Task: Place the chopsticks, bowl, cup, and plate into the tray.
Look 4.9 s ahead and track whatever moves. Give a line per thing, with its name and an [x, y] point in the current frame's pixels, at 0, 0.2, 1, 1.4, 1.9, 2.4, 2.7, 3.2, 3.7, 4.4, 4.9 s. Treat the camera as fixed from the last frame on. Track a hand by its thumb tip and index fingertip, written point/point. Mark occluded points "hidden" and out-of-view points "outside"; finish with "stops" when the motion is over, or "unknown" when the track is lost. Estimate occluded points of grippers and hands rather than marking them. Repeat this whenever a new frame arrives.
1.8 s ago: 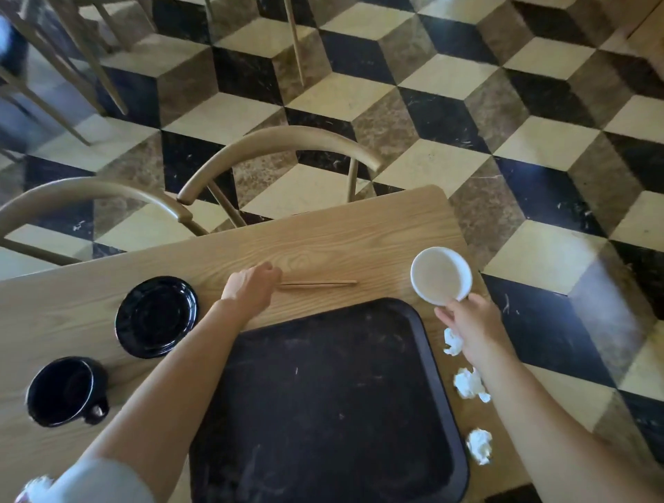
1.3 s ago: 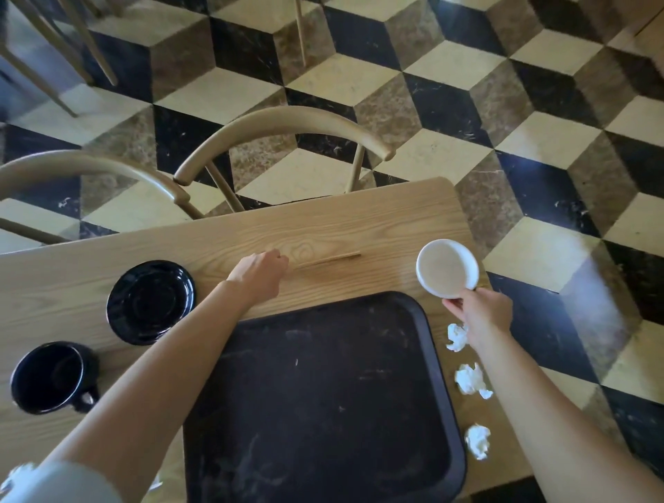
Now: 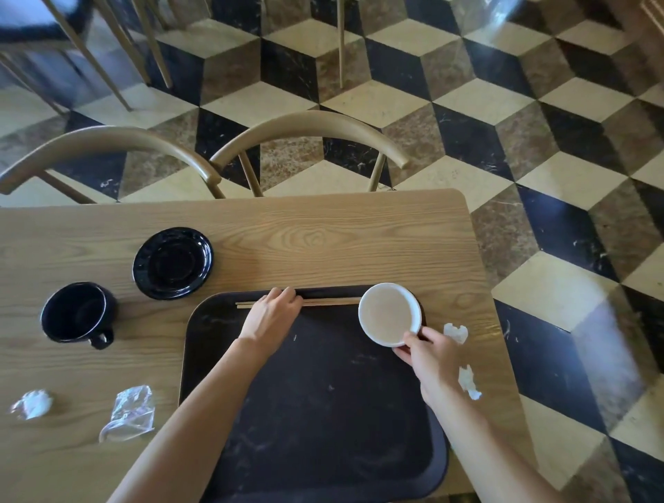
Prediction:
black cup: [79, 313] [79, 313] [79, 313] [79, 313] [79, 313] [78, 313] [75, 312] [92, 323] [153, 351] [206, 352] [218, 352]
black saucer: [172, 262] [172, 262] [172, 262] [172, 262] [172, 262] [181, 263] [181, 265] [193, 292] [234, 360] [242, 346] [233, 344]
left hand: [266, 330]/[283, 322] [267, 326]/[282, 321] [278, 331]/[285, 318] [266, 347]/[264, 321] [82, 396]/[81, 378] [96, 339]/[107, 340] [86, 341]/[106, 345] [87, 362]/[110, 369] [148, 395]/[167, 402] [204, 388]/[220, 398] [217, 389]/[233, 397]
right hand: [408, 335]/[404, 338] [407, 333]/[403, 329] [415, 328]/[420, 321] [393, 320]/[388, 307] [235, 325]/[232, 323] [207, 268]/[222, 264] [209, 276]/[219, 271] [228, 305]/[224, 307] [270, 373]/[268, 370] [264, 358]/[262, 349] [268, 360]/[265, 348]

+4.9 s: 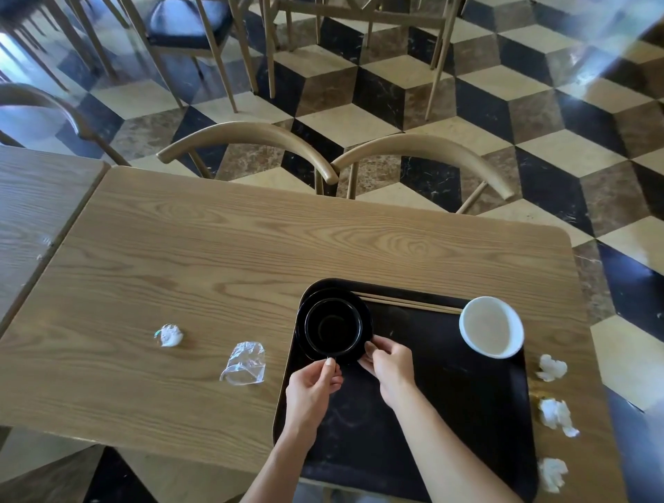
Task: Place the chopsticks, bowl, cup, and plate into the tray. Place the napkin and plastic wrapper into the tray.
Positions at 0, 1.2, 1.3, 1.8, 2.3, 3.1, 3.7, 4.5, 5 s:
crumpled white napkin: [551, 367] [551, 367] [551, 367] [551, 367] [551, 367] [479, 405] [497, 401] stops
crumpled white napkin: [557, 415] [557, 415] [557, 415] [557, 415] [548, 422] [478, 414] [487, 424] stops
crumpled white napkin: [552, 474] [552, 474] [552, 474] [552, 473] [524, 455] [480, 427] [472, 414] stops
left hand: [331, 359]/[342, 370] [345, 400]/[339, 403] [365, 423]/[365, 418] [404, 442]/[381, 389] [402, 439]/[380, 384] [390, 436]/[383, 384] [392, 432]/[385, 382] [230, 433]/[230, 410] [213, 444]/[199, 396]
right hand: [368, 347]/[366, 336] [392, 365]/[389, 354] [429, 382]/[424, 371] [553, 469]/[551, 456] [549, 425]/[549, 403] [488, 422]/[480, 412] [466, 429]/[475, 388] [315, 419]/[309, 407] [246, 359]/[257, 342]

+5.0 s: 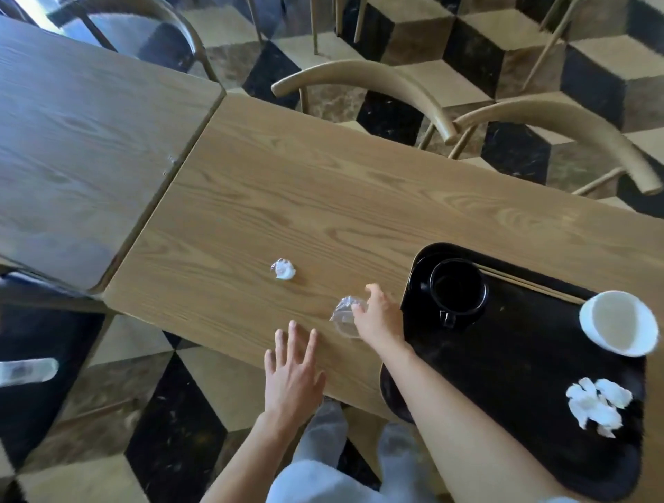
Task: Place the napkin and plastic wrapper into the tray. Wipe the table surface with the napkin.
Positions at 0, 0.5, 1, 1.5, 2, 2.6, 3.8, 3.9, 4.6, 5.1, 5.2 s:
crumpled white napkin: [614, 393] [614, 393] [614, 393] [614, 393] [614, 393] [612, 372] [286, 271] [273, 242] [265, 244] [289, 280] [280, 238]
clear plastic wrapper: [348, 315] [326, 308] [390, 340] [422, 357] [431, 360] stops
left hand: [321, 374]/[311, 329] [321, 371]/[319, 329] [341, 373]/[343, 332] [358, 382]/[366, 340] [362, 381]/[360, 342] [346, 377]/[339, 343] [251, 295]/[240, 268] [249, 294]/[240, 268] [245, 295]/[239, 269] [242, 295]/[230, 271] [242, 295]/[230, 271]
right hand: [359, 304]/[366, 291] [333, 303]/[343, 293] [405, 338]/[412, 331] [436, 354]/[445, 345] [640, 418]/[635, 391] [630, 383]/[628, 363] [288, 269]/[282, 264] [275, 240]/[270, 233] [260, 238]/[256, 239] [287, 273]/[283, 276] [275, 234]/[272, 233]

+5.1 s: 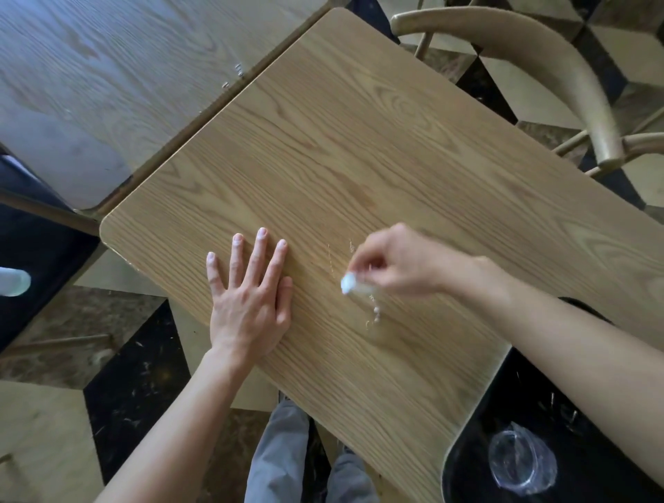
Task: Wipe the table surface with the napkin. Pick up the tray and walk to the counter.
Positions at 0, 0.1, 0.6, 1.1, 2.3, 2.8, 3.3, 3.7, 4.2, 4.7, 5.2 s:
crumpled white napkin: [355, 283] [360, 222] [377, 279] [373, 332] [368, 378] outside outside outside outside stops
left hand: [285, 282]/[278, 244] [285, 282]/[278, 244] [285, 282]/[277, 244] [286, 281]/[277, 244] [287, 282]/[281, 245] [501, 491]/[512, 457] outside outside [552, 457]/[565, 442] [503, 380]/[492, 376] [501, 373]/[484, 368]
right hand: [361, 276]/[352, 276] [361, 215]/[355, 212] [383, 279]/[378, 270] [372, 332]/[367, 325] [380, 379]/[370, 373] outside outside outside outside outside outside

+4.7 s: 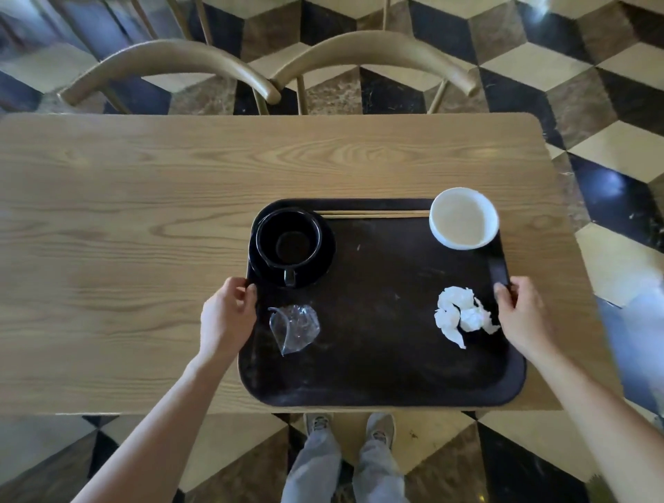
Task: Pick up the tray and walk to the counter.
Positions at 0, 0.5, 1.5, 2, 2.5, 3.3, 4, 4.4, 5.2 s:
left hand: [252, 286]/[250, 288] [247, 283]/[242, 288] [248, 257]/[241, 264] [323, 277]/[310, 285] [508, 262]/[483, 266] outside outside outside outside
right hand: [497, 285]/[508, 284] [498, 280]/[504, 287] [638, 249]/[641, 257] outside outside unknown

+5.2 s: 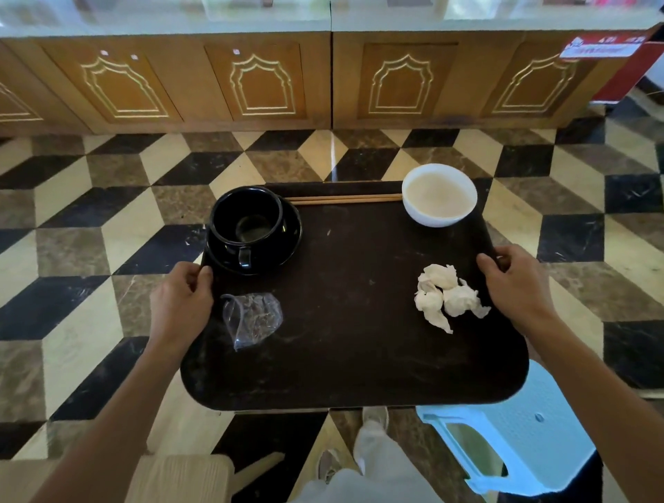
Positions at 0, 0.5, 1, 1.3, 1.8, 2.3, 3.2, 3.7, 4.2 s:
left hand: [205, 266]/[206, 274] [247, 191]/[246, 199] [243, 144]/[241, 153] [222, 112]/[221, 121] [208, 81]/[208, 91] [227, 49]/[230, 50] [213, 4]/[213, 12] outside outside
right hand: [483, 255]/[486, 254] [467, 165]/[470, 166] [434, 122]/[437, 123] [400, 96]/[404, 100] [370, 69]/[375, 72] [365, 33]/[368, 36] outside outside outside

